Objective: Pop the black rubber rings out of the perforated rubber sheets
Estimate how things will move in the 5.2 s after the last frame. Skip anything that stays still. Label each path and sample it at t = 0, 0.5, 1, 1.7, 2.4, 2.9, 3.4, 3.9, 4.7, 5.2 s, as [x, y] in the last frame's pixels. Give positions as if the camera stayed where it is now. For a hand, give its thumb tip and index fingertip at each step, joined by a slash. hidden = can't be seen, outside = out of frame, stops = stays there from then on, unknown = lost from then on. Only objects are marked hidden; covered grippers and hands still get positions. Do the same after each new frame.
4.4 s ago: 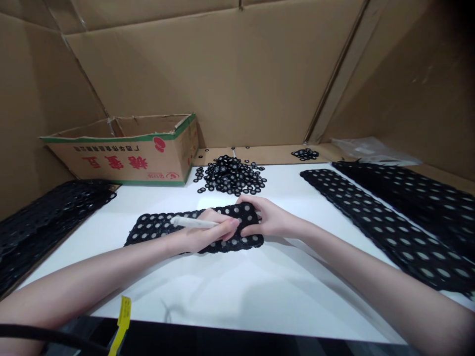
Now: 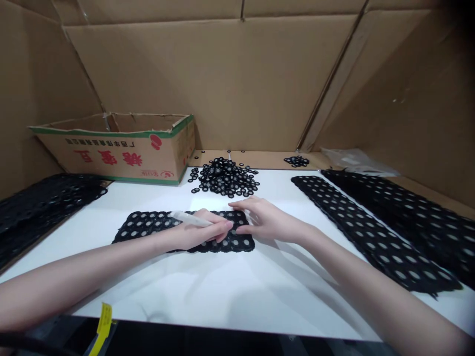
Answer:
white pen-shaped tool: [197, 222] [191, 220] [192, 223] [192, 221] [196, 220] [192, 220] [197, 228] [195, 219] [193, 228] [194, 233]
left hand: [231, 223]/[215, 242] [228, 219]/[214, 240] [230, 222]/[216, 243] [231, 221]/[215, 243] [232, 223]/[214, 245] [230, 220]/[215, 243] [233, 231]/[218, 251] [229, 218]/[226, 235] [230, 225]/[229, 244] [234, 231]/[220, 254]
right hand: [237, 233]/[228, 209] [235, 237]/[241, 225] [236, 236]/[241, 221] [236, 236]/[242, 220] [238, 235]/[242, 220] [238, 235]/[242, 220] [237, 235]/[242, 221] [239, 251]/[236, 224] [241, 241]/[237, 215] [242, 243]/[237, 217]

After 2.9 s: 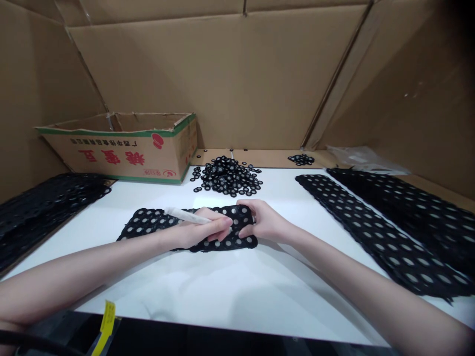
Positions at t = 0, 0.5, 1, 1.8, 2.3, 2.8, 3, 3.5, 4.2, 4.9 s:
black perforated rubber sheet: [189, 228] [189, 229] [188, 228] [193, 226] [192, 226] [192, 226] [192, 227] [193, 227] [204, 228] [201, 228]
white pen-shaped tool: [194, 219] [199, 227] [197, 218] [195, 228] [196, 232] [200, 233] [200, 234] [201, 232] [193, 201] [198, 209]
left hand: [232, 219]/[217, 242] [235, 230]/[220, 250] [230, 217]/[228, 234] [231, 224]/[231, 243] [236, 230]/[222, 253] [241, 237]/[224, 258] [241, 237]/[224, 258] [240, 237]/[220, 256] [221, 195]/[214, 214] [227, 205]/[217, 222]
right hand: [240, 234]/[245, 220] [239, 235]/[244, 221] [241, 251]/[238, 223] [243, 240]/[239, 214] [244, 243]/[239, 216] [243, 243]/[242, 219] [243, 243]/[242, 218] [244, 246]/[242, 220] [240, 225]/[239, 217] [238, 212]/[236, 211]

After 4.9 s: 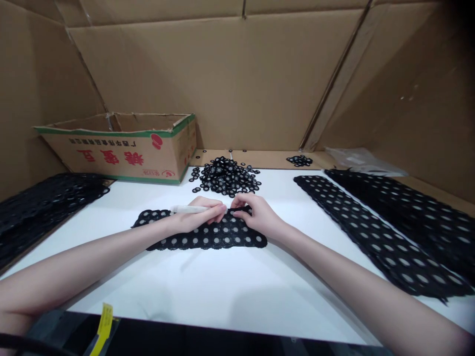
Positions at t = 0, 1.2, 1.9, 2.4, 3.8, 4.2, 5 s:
white pen-shaped tool: [196, 210] [191, 204] [197, 220] [200, 222] [198, 216] [196, 224] [191, 227]
left hand: [225, 205]/[216, 222] [221, 201]/[209, 221] [229, 218]/[214, 233] [232, 222]/[214, 235] [231, 218]/[216, 234] [228, 221]/[219, 238] [230, 226]/[216, 245]
right hand: [236, 212]/[234, 212] [239, 221]/[236, 210] [242, 221]/[238, 213] [243, 221]/[236, 213] [239, 220]/[236, 210] [237, 232]/[237, 211] [240, 234]/[237, 213]

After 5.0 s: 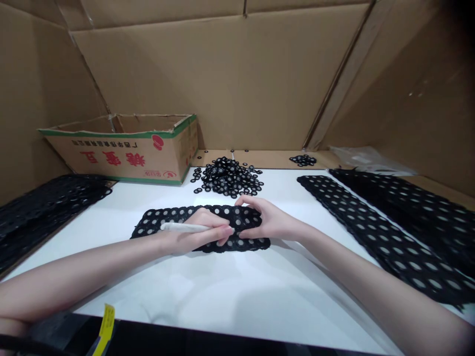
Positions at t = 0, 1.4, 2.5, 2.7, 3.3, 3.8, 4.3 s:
white pen-shaped tool: [192, 228] [199, 219] [195, 225] [187, 227] [193, 233] [197, 234] [198, 235]
left hand: [232, 228]/[218, 247] [233, 225]/[215, 243] [232, 224]/[221, 243] [225, 222]/[229, 240] [233, 235]/[220, 256] [235, 234]/[218, 258] [240, 239]/[216, 258]
right hand: [242, 235]/[239, 214] [243, 235]/[239, 217] [243, 246]/[238, 217] stops

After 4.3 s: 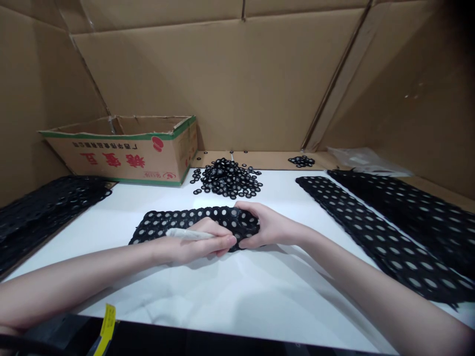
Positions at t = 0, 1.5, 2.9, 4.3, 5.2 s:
white pen-shaped tool: [197, 235] [198, 242] [191, 209] [194, 215] [196, 213]
left hand: [238, 240]/[214, 258] [240, 243]/[216, 261] [219, 207]/[212, 225] [223, 210]/[209, 226] [223, 213]/[207, 230]
right hand: [241, 246]/[238, 222] [240, 246]/[239, 221] [231, 216]/[232, 216] stops

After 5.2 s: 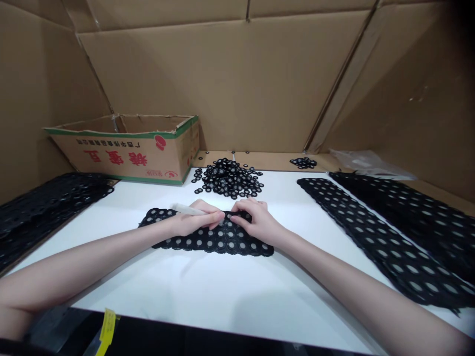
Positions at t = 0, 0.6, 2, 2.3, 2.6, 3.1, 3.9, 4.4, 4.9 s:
white pen-shaped tool: [197, 212] [193, 208] [191, 217] [192, 216] [194, 217] [198, 218] [191, 224] [189, 226] [194, 221]
left hand: [224, 212]/[208, 229] [223, 207]/[211, 226] [225, 217]/[213, 237] [226, 219]/[209, 236] [228, 219]/[207, 233] [230, 223]/[209, 234] [226, 218]/[214, 237] [227, 228]/[210, 248] [231, 231]/[205, 245]
right hand: [232, 217]/[233, 219] [233, 218]/[234, 219] [230, 227]/[236, 221] [230, 227]/[233, 221] [230, 227]/[234, 222] [230, 228]/[233, 223] [230, 239]/[235, 219] [232, 238]/[235, 220] [235, 240]/[234, 224]

